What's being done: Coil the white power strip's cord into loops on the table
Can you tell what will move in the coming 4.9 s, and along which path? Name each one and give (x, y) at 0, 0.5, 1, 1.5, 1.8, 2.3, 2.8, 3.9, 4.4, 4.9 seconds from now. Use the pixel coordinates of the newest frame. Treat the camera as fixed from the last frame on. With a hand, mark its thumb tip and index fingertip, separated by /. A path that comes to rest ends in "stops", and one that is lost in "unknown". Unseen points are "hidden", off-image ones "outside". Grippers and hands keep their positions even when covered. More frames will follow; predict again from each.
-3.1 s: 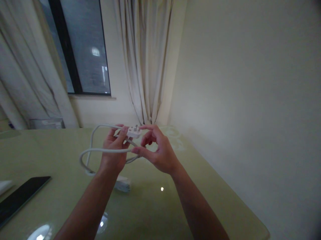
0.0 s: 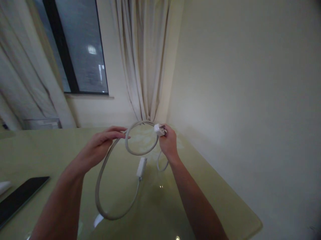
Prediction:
white power strip with cord: (136, 163) (143, 157) (145, 158) (147, 158) (146, 159) (144, 153) (146, 140) (161, 140) (167, 139) (155, 135)
left hand: (121, 138)/(127, 140) (126, 127)/(125, 134) (135, 129)/(133, 135) (135, 131)/(134, 137) (134, 130)/(132, 136) (140, 132)/(138, 138) (122, 132)/(124, 136) (153, 164)/(149, 169) (162, 165)/(151, 168) (127, 135)/(121, 139)
right hand: (159, 132)/(157, 129) (160, 133)/(155, 126) (152, 138)/(143, 132) (152, 138)/(144, 130) (152, 137)/(144, 134) (146, 142)/(139, 139) unknown

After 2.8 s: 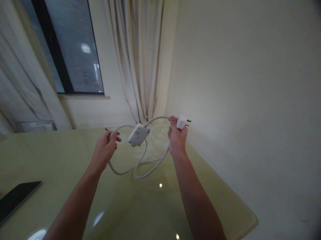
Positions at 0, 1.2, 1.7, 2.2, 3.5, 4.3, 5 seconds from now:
white power strip with cord: (142, 140) (157, 140) (164, 138) (151, 135) (144, 156) (134, 152) (137, 147)
left hand: (116, 132)/(119, 136) (150, 165)/(146, 170) (158, 165)/(148, 168) (121, 135)/(115, 140) (136, 159)/(135, 153) (130, 158)/(128, 169) (153, 150)/(151, 155)

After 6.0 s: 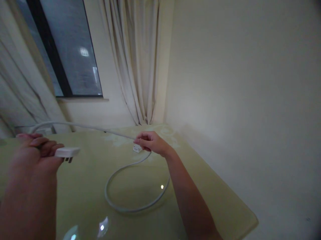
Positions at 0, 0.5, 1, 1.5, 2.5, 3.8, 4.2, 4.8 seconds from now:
white power strip with cord: (128, 157) (137, 166) (134, 149) (135, 149) (135, 148) (153, 141) (144, 143) (142, 145)
left hand: (41, 117)/(37, 138) (122, 135)/(122, 141) (83, 126)/(87, 132) (128, 134)/(130, 139) (127, 146)/(114, 159) (133, 141)/(142, 140) (106, 134)/(107, 128) (137, 153)/(138, 156)
right hand: (134, 140)/(136, 143) (127, 149)/(129, 149) (137, 141)/(142, 142) (131, 138)/(134, 143) (131, 133)/(129, 139) (178, 110)/(171, 118) (180, 110)/(173, 117) (163, 112)/(159, 120)

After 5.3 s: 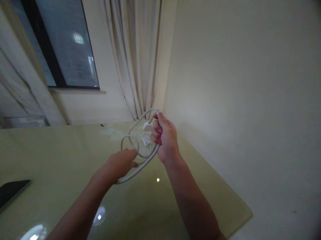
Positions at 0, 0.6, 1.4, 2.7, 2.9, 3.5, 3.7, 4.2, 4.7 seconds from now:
white power strip with cord: (143, 143) (137, 145) (139, 143) (123, 157) (125, 154) (121, 150) (125, 154) (130, 151) (137, 140)
left hand: (134, 161)/(133, 160) (130, 129)/(133, 126) (125, 128)/(131, 121) (105, 119)/(108, 138) (101, 118)/(107, 134) (106, 119)/(108, 138) (114, 122)/(117, 132) (117, 125)/(118, 123) (105, 124)/(101, 120)
right hand: (158, 110)/(154, 118) (141, 116)/(139, 128) (139, 127)/(147, 128) (147, 118)/(151, 131) (133, 129)/(138, 129) (123, 138)/(132, 129) (136, 125)/(138, 130) (152, 113)/(152, 119) (173, 106)/(168, 112)

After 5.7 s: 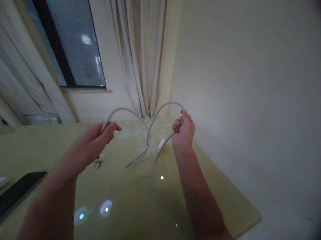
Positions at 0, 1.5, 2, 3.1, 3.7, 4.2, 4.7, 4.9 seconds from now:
white power strip with cord: (148, 140) (171, 154) (170, 139) (146, 132) (142, 138) (132, 134) (130, 143) (138, 139)
left hand: (119, 126)/(120, 132) (142, 170)/(148, 168) (134, 130)/(142, 125) (126, 119)/(130, 124) (137, 133)/(137, 136) (103, 113)/(110, 115) (123, 121)/(126, 124) (137, 127)/(137, 132)
right hand: (184, 107)/(182, 114) (228, 101)/(214, 111) (220, 104)/(213, 113) (168, 113)/(165, 116) (139, 140)/(142, 140) (161, 121)/(163, 129) (142, 136)/(151, 144) (133, 144)/(141, 147)

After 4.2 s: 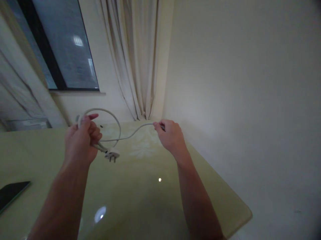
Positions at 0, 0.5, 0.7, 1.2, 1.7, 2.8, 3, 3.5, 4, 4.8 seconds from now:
white power strip with cord: (123, 137) (121, 147) (129, 142) (130, 150) (124, 148) (130, 141) (133, 140) (148, 127) (158, 126) (160, 144)
left hand: (91, 116)/(99, 118) (113, 125)/(117, 127) (128, 130)/(128, 135) (127, 133)/(129, 144) (107, 118)/(107, 133) (101, 113)/(103, 127) (107, 114)/(111, 130) (135, 134)/(135, 142) (147, 135)/(159, 148) (157, 135)/(156, 136)
right hand: (153, 123)/(155, 131) (131, 139)/(141, 147) (121, 148)/(131, 150) (129, 135)/(135, 124) (135, 136)/(139, 136) (144, 121)/(147, 126) (154, 113)/(154, 123) (177, 109)/(172, 122) (185, 112)/(177, 124) (171, 136)/(171, 139)

